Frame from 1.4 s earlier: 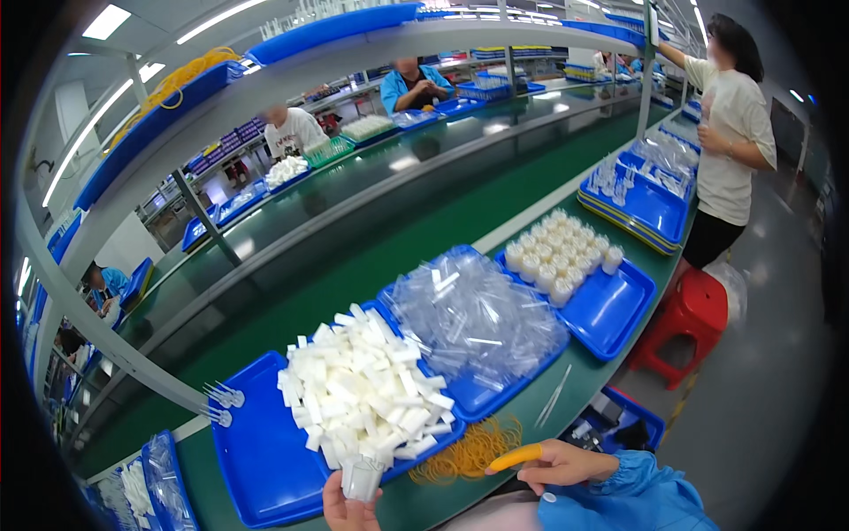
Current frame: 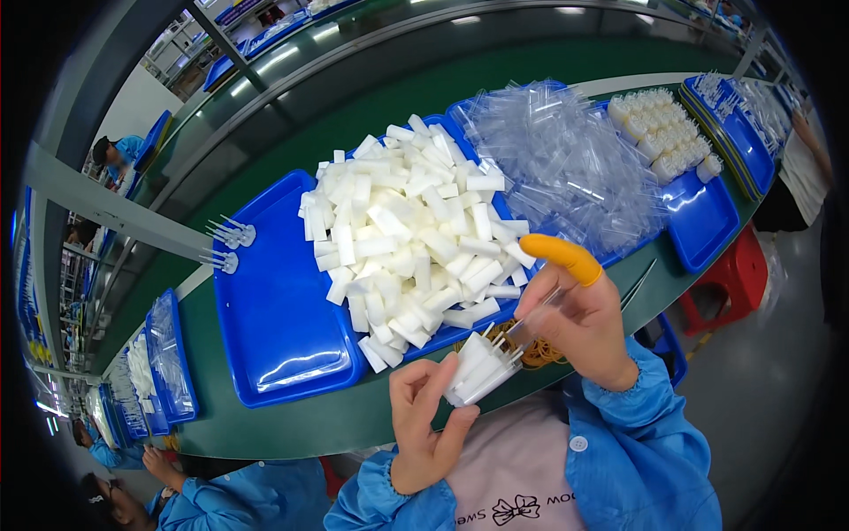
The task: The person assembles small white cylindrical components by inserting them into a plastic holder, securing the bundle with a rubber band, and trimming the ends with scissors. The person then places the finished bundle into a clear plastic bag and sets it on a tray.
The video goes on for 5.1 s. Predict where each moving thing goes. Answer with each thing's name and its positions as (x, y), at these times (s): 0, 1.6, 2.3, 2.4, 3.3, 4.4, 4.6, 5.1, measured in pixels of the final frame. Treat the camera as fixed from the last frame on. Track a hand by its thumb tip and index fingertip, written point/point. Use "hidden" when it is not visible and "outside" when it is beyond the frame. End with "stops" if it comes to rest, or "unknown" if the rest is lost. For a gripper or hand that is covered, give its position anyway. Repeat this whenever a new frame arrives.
pronged holder filled with white foam pieces: (480, 370) (496, 387) (463, 378) (468, 383) (483, 370) (501, 376) (506, 384) (517, 391)
clear plastic sleeve: (533, 319) (518, 363) (513, 371) (515, 380) (490, 384) hidden hidden hidden
clear plastic sleeve: hidden hidden hidden hidden hidden (566, 335) (562, 342) (550, 361)
left hand: (475, 405)/(449, 358) (500, 420)/(479, 385) (455, 409)/(428, 367) (460, 418)/(432, 377) (460, 398)/(446, 364) (486, 415)/(466, 376) (486, 419)/(468, 377) (506, 435)/(492, 373)
right hand: (524, 318)/(522, 246) (517, 362)/(507, 301) (541, 366)/(546, 343) (543, 385)/(549, 365) (565, 260)/(565, 239) (592, 337)/(591, 290) (591, 348)/(594, 305) (571, 366)/(573, 335)

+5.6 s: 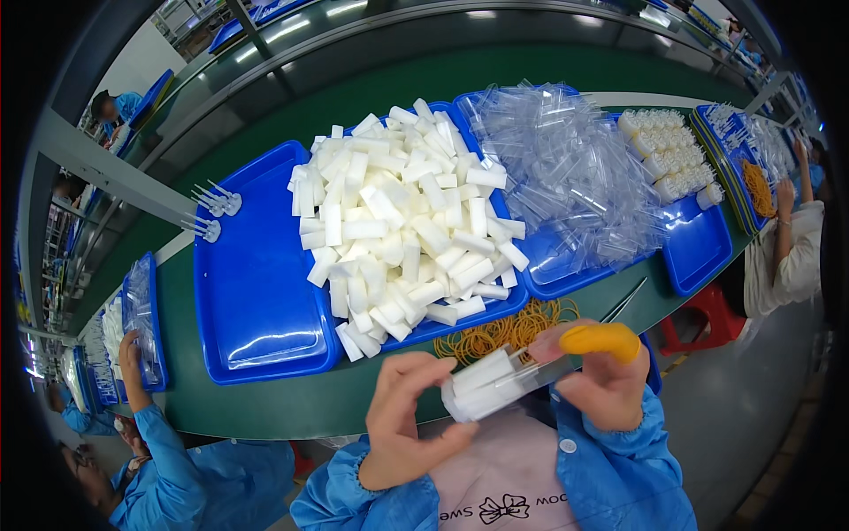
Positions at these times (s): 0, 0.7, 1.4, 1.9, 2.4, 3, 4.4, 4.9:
pronged holder filled with white foam pieces: (486, 385) (484, 369) (490, 372) (477, 377) (453, 362) (481, 377) (499, 382) (489, 395)
clear plastic sleeve: (533, 376) (511, 369) (500, 382) (485, 385) hidden hidden hidden hidden
clear plastic sleeve: hidden hidden hidden hidden hidden (557, 333) (540, 363) (500, 361)
left hand: (473, 416)/(453, 364) (463, 405)/(447, 359) (473, 407)/(455, 368) (466, 412)/(445, 365) (435, 392)/(412, 338) (475, 421)/(450, 365) (496, 433)/(485, 380) (469, 377)/(510, 361)
right hand: (558, 385)/(559, 341) (532, 363)/(535, 339) (519, 379)/(526, 359) (509, 385)/(519, 365) (580, 261)/(593, 242) (587, 332)/(592, 287) (554, 370)/(558, 328) (511, 388)/(502, 326)

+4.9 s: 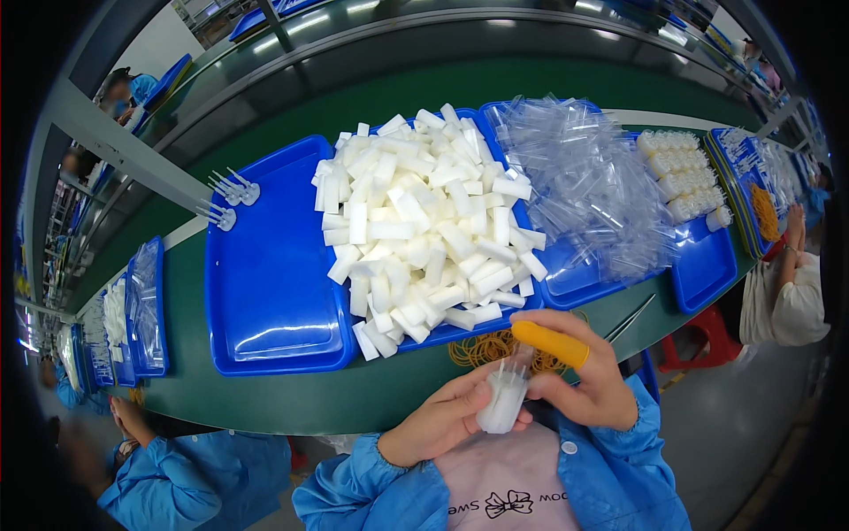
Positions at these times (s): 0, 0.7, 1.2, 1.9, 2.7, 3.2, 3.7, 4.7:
pronged holder filled with white foam pieces: (503, 400) (482, 415) (427, 398) (493, 409) (417, 402) (482, 403) (447, 402) (465, 389)
yellow rubber band: hidden hidden hidden (514, 386) (493, 423) (478, 409) (442, 410) (466, 396)
metal tweezers: (630, 319) (630, 319) (630, 319) (630, 319) (630, 319) (630, 319) (630, 319) (725, 354)
left hand: (485, 381)/(522, 368) (471, 392)/(504, 373) (426, 410)/(451, 385) (519, 435)/(517, 393) (394, 426)/(428, 357) (504, 416)/(471, 338) (460, 411)/(457, 374) (449, 395)/(480, 351)
right hand: (525, 393)/(522, 333) (485, 427)/(461, 380) (548, 337)/(554, 326) (527, 400)/(531, 387) (571, 472)/(539, 456) (484, 420)/(473, 386) (630, 361)/(630, 321) (688, 322)/(669, 315)

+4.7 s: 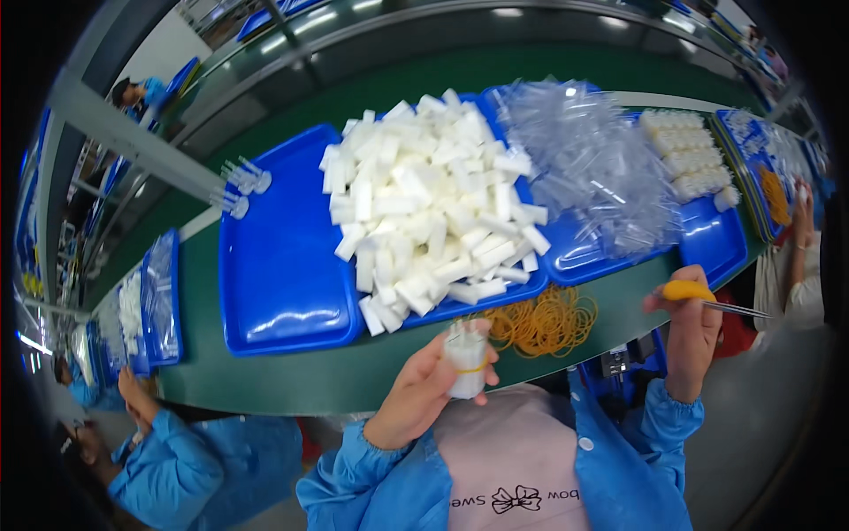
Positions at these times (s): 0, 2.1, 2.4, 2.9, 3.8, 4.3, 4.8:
pronged holder filled with white foam pieces: (466, 361) (462, 374) (463, 374) (468, 382) (480, 367) (478, 360) (488, 356)
yellow rubber band: (467, 368) (461, 384) (460, 382) (464, 390) (474, 371) (469, 372) (482, 364)
metal tweezers: (723, 307) (534, 297) (543, 292) (531, 302) (554, 303) (577, 304) (573, 302)
left hand: (447, 364)/(482, 325) (427, 346)/(488, 360) (430, 342)/(497, 355) (440, 348)/(498, 366) (505, 384)/(490, 324) (482, 370)/(472, 321) (502, 381)/(482, 320)
right hand: (691, 290)/(671, 284) (506, 321)/(492, 333) (527, 303)/(504, 319) (502, 330)/(491, 339) (525, 322)/(509, 335) (569, 303)/(556, 303) (561, 304)/(540, 309)

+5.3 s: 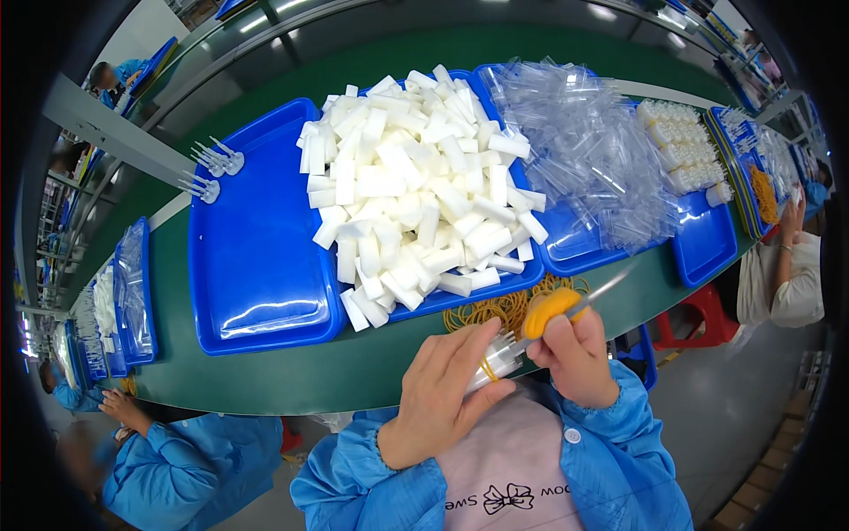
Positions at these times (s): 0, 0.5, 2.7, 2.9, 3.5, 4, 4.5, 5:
pronged holder filled with white foam pieces: (494, 361) (454, 349) (512, 345) (518, 351) (513, 351) (525, 355) (532, 366) (723, 219)
yellow rubber band: (488, 369) (443, 364) (507, 343) (510, 351) (505, 351) (515, 351) (521, 378) (718, 218)
metal tweezers: (574, 308) (655, 301) (633, 277) stops
left hand: (511, 386)/(494, 322) (454, 365)/(455, 304) (489, 347)/(510, 315) (497, 344)/(515, 317) (499, 352)/(509, 316) (503, 346)/(519, 318) (503, 355)/(530, 345) (288, 303)/(291, 262)
right hand: (547, 321)/(528, 327) (620, 295)/(615, 283) (518, 380)/(530, 309) (519, 381)/(523, 322) (521, 375)/(520, 322) (519, 383)/(525, 328) (538, 395)/(525, 326) (722, 226)/(736, 215)

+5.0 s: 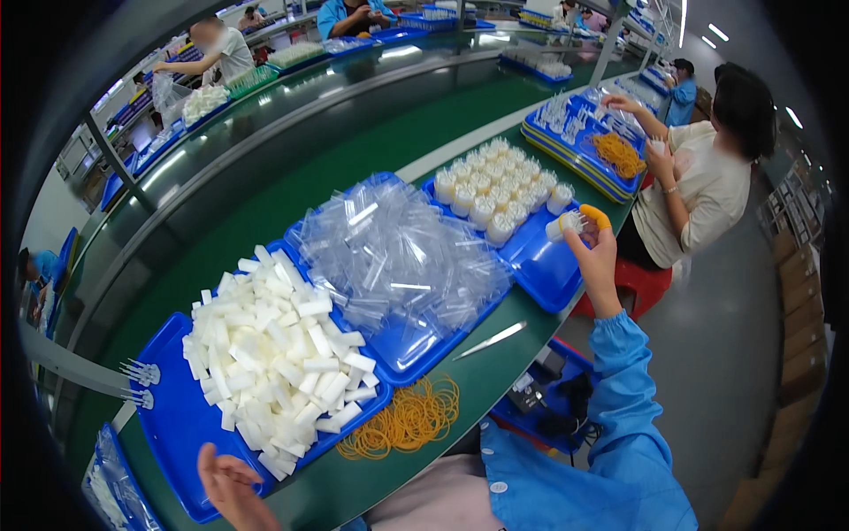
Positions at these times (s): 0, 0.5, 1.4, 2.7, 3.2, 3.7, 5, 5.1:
pronged holder filled with white foam pieces: (565, 226) (556, 207) (541, 216) stops
yellow rubber band: (561, 227) (553, 210) hidden hidden hidden hidden hidden hidden
white pronged plastic holder: (141, 398) (141, 398) (129, 402) (381, 489) (398, 478) (390, 479) (347, 491) (352, 489)
white foam piece: hidden hidden hidden (403, 420) (407, 436) (395, 477) (354, 489) (357, 488)
left hand: (219, 474)/(214, 446) (170, 421)/(161, 410) (126, 404)/(124, 395) (382, 517)/(365, 496) (399, 506)/(387, 487) (396, 503)/(371, 483) (345, 512)/(334, 507) (352, 512)/(341, 508)
right hand: (568, 232)/(580, 210) (562, 209)/(573, 189) (339, 297)/(314, 291) (413, 411)/(393, 405) (406, 421)/(400, 419) (398, 471)/(394, 456) (362, 413)/(352, 404) (359, 416)/(346, 407)

